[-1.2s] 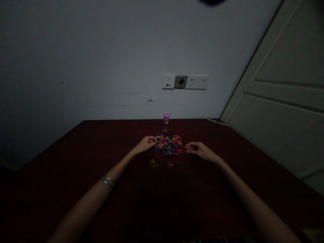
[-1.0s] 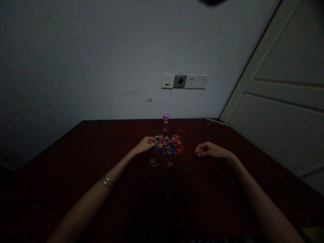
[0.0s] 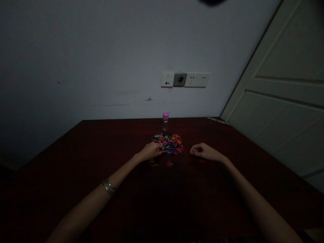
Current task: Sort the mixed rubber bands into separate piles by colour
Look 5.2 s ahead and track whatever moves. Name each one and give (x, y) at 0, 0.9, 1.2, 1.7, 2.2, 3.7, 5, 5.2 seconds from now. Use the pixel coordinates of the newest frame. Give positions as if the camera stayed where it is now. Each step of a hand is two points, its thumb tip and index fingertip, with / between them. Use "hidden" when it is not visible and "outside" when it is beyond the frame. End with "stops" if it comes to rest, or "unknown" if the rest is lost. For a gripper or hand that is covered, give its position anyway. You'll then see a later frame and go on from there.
yellow rubber band: (164, 152) (161, 147) (154, 158) hidden hidden hidden hidden hidden
left hand: (162, 152)/(164, 152) (163, 147)/(161, 148) (154, 157)/(154, 158) (150, 148)/(148, 150) (148, 140)/(145, 144) (169, 151)/(169, 151) (163, 144)/(164, 145) (163, 143)/(163, 144)
right hand: (193, 154)/(192, 156) (192, 154)/(191, 156) (192, 154)/(191, 156) (186, 154)/(184, 154) (174, 152)/(175, 152) (173, 151)/(172, 151) stops

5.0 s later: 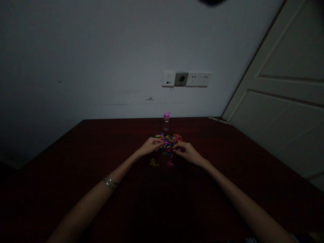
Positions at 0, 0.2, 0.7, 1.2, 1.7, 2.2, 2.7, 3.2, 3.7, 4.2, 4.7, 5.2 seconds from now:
red rubber band: hidden hidden hidden (170, 147) (180, 143) (200, 159) hidden hidden hidden hidden hidden hidden
blue rubber band: hidden hidden hidden hidden hidden hidden hidden hidden (170, 151) (171, 154) (178, 164) hidden
left hand: (164, 144)/(164, 145) (163, 143)/(163, 144) (162, 141)/(161, 142) (169, 144)/(170, 145) (167, 143)/(167, 145) (156, 138)/(157, 141) (161, 151)/(161, 151) (166, 154)/(167, 154) (170, 152)/(169, 153) (172, 153)/(170, 155) (178, 162)/(178, 163) (166, 144)/(166, 147)
right hand: (175, 151)/(173, 150) (175, 151)/(173, 150) (176, 151)/(173, 150) (172, 150)/(171, 148) (182, 144)/(181, 145) (202, 159)/(201, 157) (190, 149)/(188, 149) (188, 149)/(185, 148) stops

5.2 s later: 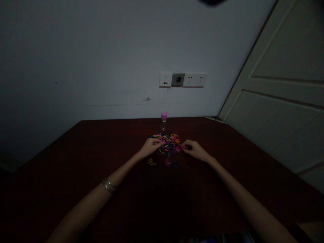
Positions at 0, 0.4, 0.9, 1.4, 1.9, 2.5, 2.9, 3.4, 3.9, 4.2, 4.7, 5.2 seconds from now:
pink rubber band: hidden hidden (178, 148) (178, 146) (166, 162) hidden hidden hidden hidden hidden hidden hidden
yellow rubber band: hidden hidden hidden hidden hidden hidden hidden hidden (164, 154) (162, 154) (151, 161) hidden
left hand: (163, 144)/(163, 146) (155, 140)/(155, 144) (155, 141)/(155, 144) (164, 146)/(163, 148) (160, 142)/(160, 145) (168, 168)/(171, 160) (168, 168)/(172, 161) (160, 153)/(162, 153) (161, 155)/(160, 154) (159, 153)/(160, 154) (150, 161)/(150, 161) (151, 155)/(151, 157)
right hand: (184, 150)/(182, 149) (180, 151)/(178, 151) (181, 149)/(180, 149) (181, 147)/(180, 146) (169, 162)/(167, 162) (178, 168)/(173, 161) (177, 168)/(173, 164) (178, 162)/(176, 161) (182, 153)/(181, 155) (182, 153)/(179, 154) (176, 154)/(173, 152) (173, 154)/(171, 155)

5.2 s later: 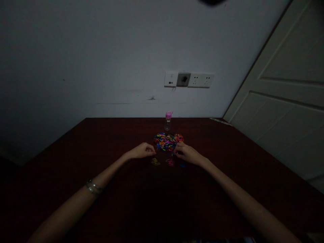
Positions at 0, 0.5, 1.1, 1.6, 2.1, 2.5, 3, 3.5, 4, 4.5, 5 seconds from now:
blue rubber band: (174, 154) (177, 151) (182, 161) hidden hidden hidden hidden hidden hidden hidden hidden
yellow rubber band: hidden hidden hidden (171, 153) (156, 153) (153, 160) hidden hidden hidden hidden hidden
left hand: (155, 154)/(155, 156) (162, 147)/(162, 149) (171, 157)/(171, 155) (171, 153)/(171, 154) (155, 154)/(155, 155) (152, 160)/(151, 160) (153, 151)/(153, 153) (164, 147)/(164, 149) (165, 150)/(166, 152) (167, 155)/(167, 155) (165, 153)/(167, 155)
right hand: (177, 154)/(175, 155) (179, 151)/(178, 152) (184, 160)/(183, 160) (184, 154)/(183, 154) (175, 155)/(174, 155) (175, 153)/(174, 153) (176, 152)/(176, 153) (176, 154)/(175, 154) (180, 152)/(179, 154) (184, 155)/(184, 156) (190, 147)/(189, 148)

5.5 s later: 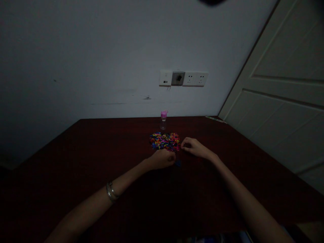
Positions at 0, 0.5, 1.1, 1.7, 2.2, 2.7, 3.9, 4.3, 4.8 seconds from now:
black rubber band: hidden hidden hidden hidden hidden (157, 144) (180, 154) (186, 158) hidden
left hand: (172, 162)/(174, 162) (167, 147)/(167, 149) (153, 139)/(155, 142) (154, 141)/(155, 142) (153, 141)/(156, 143) (156, 145)/(156, 146) (177, 154)/(178, 155) (183, 156)/(184, 156) (147, 132)/(148, 134)
right hand: (184, 148)/(182, 148) (180, 152)/(178, 152) (176, 152)/(176, 154) (187, 158)/(187, 159) (189, 155)/(189, 155) (187, 147)/(186, 148) (187, 148)/(186, 149) (187, 147)/(186, 148) (184, 148)/(182, 147)

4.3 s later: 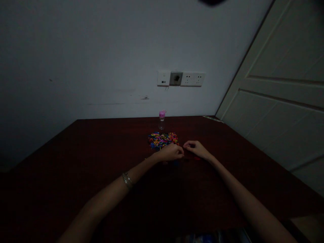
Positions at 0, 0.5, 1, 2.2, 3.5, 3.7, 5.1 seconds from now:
pink rubber band: hidden hidden hidden hidden hidden (157, 142) (168, 153)
left hand: (181, 155)/(182, 155) (145, 131)/(146, 134) (145, 133)/(146, 136) (153, 142)/(153, 143) (152, 144)/(155, 145) (154, 143)/(156, 144) (167, 154)/(168, 155)
right hand: (185, 147)/(184, 147) (182, 148)/(180, 146) (180, 145)/(177, 143) stops

